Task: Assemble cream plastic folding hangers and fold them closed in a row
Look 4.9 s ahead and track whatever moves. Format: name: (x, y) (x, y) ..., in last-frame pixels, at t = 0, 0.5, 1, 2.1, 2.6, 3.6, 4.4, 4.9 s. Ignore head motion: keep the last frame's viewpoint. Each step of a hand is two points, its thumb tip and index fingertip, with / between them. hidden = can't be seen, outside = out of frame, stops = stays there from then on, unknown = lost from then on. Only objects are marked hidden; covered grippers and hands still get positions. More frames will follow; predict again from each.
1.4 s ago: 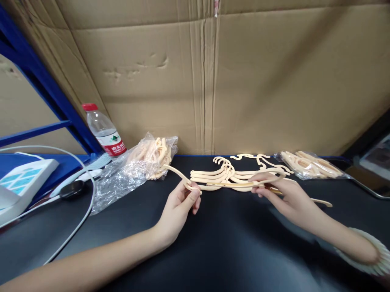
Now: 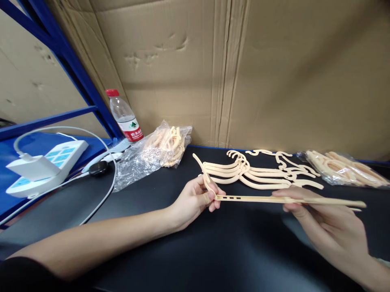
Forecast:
cream plastic hanger body: (291, 200) (283, 203) (283, 187) (258, 192) stops
cream plastic hanger body: (241, 176) (241, 176) (241, 176) (241, 176) (241, 176) (241, 176) (260, 142) (299, 177)
cream hanger end piece: (204, 173) (200, 173) (206, 211) (193, 199) stops
cream hanger end piece: (291, 163) (291, 163) (291, 163) (291, 163) (300, 157) (198, 163) (212, 181) (202, 172)
left hand: (223, 192)/(214, 192) (222, 189)/(212, 190) (234, 232)/(224, 227) (232, 253)/(251, 216) (232, 247)/(253, 221) (219, 178)/(213, 178) (224, 192)/(219, 196) (219, 186)/(215, 189)
right hand: (288, 202)/(278, 204) (282, 208)/(276, 208) (281, 183)/(292, 156) (302, 156)/(296, 158) (296, 159)/(296, 162) (250, 174)/(248, 174) (277, 156)/(272, 151) (296, 188)/(299, 200)

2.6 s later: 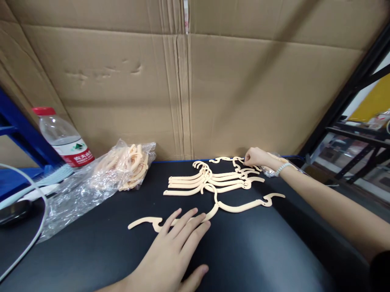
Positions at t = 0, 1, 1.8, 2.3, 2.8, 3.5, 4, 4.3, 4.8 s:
cream plastic hanger body: (204, 185) (204, 185) (215, 154) (239, 179) (243, 192) (240, 203) (235, 211) (237, 211) (238, 186)
cream hanger end piece: (249, 161) (157, 183) (172, 199) (161, 192) (162, 192) (166, 196) (165, 200) (151, 205) (160, 203)
left hand: (198, 262)/(214, 227) (179, 194)/(175, 195) (184, 206)/(181, 212) (179, 201)/(177, 205) (178, 207)/(175, 209) (182, 215)/(176, 217) (183, 211)/(174, 219) (180, 210)/(171, 217) (201, 259)/(205, 263)
right hand: (247, 163)/(247, 166) (209, 184)/(209, 184) (228, 164)/(225, 160) (239, 188)/(244, 198) (241, 196)/(235, 198) (241, 206)/(229, 207) (236, 214)/(226, 219) (237, 217)/(229, 216) (235, 191)/(242, 184)

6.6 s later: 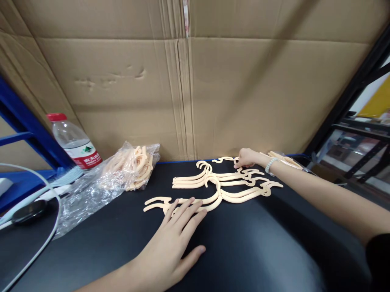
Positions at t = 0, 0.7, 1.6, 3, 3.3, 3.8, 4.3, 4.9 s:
cream plastic hanger body: (208, 180) (208, 180) (208, 180) (239, 183) (238, 185) (234, 194) (232, 186) (218, 205)
cream hanger end piece: (238, 163) (216, 165) (173, 186) (162, 190) (163, 193) (156, 193) (148, 201) (152, 246)
left hand: (198, 241)/(208, 213) (198, 226)/(203, 207) (185, 196)/(182, 192) (178, 200)/(176, 203) (180, 204)/(175, 207) (175, 200)/(165, 205) (171, 199)/(164, 202) (199, 256)/(212, 236)
right hand: (236, 168)/(243, 167) (221, 169)/(223, 175) (227, 184)/(228, 186) (245, 188)/(241, 187) (244, 190)/(239, 189) (242, 199)/(236, 198) (240, 201)/(237, 193) (239, 211)/(236, 214)

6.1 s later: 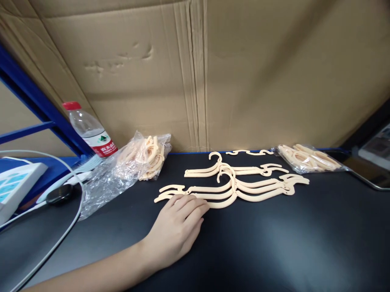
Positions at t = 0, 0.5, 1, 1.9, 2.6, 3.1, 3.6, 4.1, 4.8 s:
cream plastic hanger body: (220, 169) (220, 169) (220, 169) (220, 169) (220, 169) (220, 169) (233, 146) (260, 184) (268, 187)
cream hanger end piece: (264, 152) (264, 152) (264, 152) (248, 150) (202, 201) (182, 185) (171, 185) (172, 181) (178, 187)
left hand: (199, 218)/(213, 209) (199, 222)/(214, 212) (199, 222)/(214, 212) (202, 220)/(212, 208) (203, 209)/(203, 210) (195, 195)/(192, 193) (191, 193)/(186, 193) (186, 192)/(183, 194) (193, 205)/(188, 204)

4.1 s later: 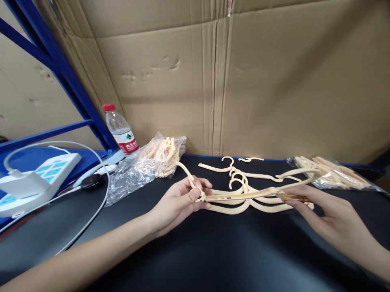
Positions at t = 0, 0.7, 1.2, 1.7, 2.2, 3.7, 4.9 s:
cream plastic hanger body: (277, 191) (286, 195) (283, 212) (279, 210) (275, 173) (250, 200) (250, 207)
cream hanger end piece: (191, 179) (196, 185) (191, 186) (189, 184) (189, 170) (183, 206) (195, 219)
cream hanger end piece: (252, 159) (252, 159) (252, 159) (252, 159) (252, 159) (249, 159) (197, 187)
left hand: (204, 191)/(200, 192) (210, 203)/(204, 202) (208, 201)/(198, 200) (208, 197)/(196, 199) (211, 208)/(204, 205) (213, 243)/(236, 231) (208, 191)/(203, 196)
right hand: (292, 201)/(282, 194) (295, 205)/(286, 199) (303, 220)/(288, 209) (294, 220)/(283, 213) (294, 207)/(283, 195) (248, 162)/(242, 160) (248, 172)/(246, 171)

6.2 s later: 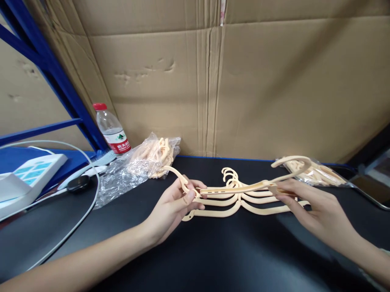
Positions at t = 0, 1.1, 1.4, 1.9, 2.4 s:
cream plastic hanger body: (268, 184) (267, 194) (268, 199) (256, 181) (243, 202)
cream hanger end piece: (183, 180) (187, 186) (184, 185) (175, 192) (176, 236)
left hand: (198, 191)/(194, 192) (203, 202)/(194, 203) (202, 200)/(191, 202) (201, 197)/(190, 200) outside/(263, 274)
right hand: (281, 195)/(272, 192) (279, 203)/(271, 197) (279, 209)/(271, 204) (276, 209)/(267, 196) (266, 216)/(259, 216)

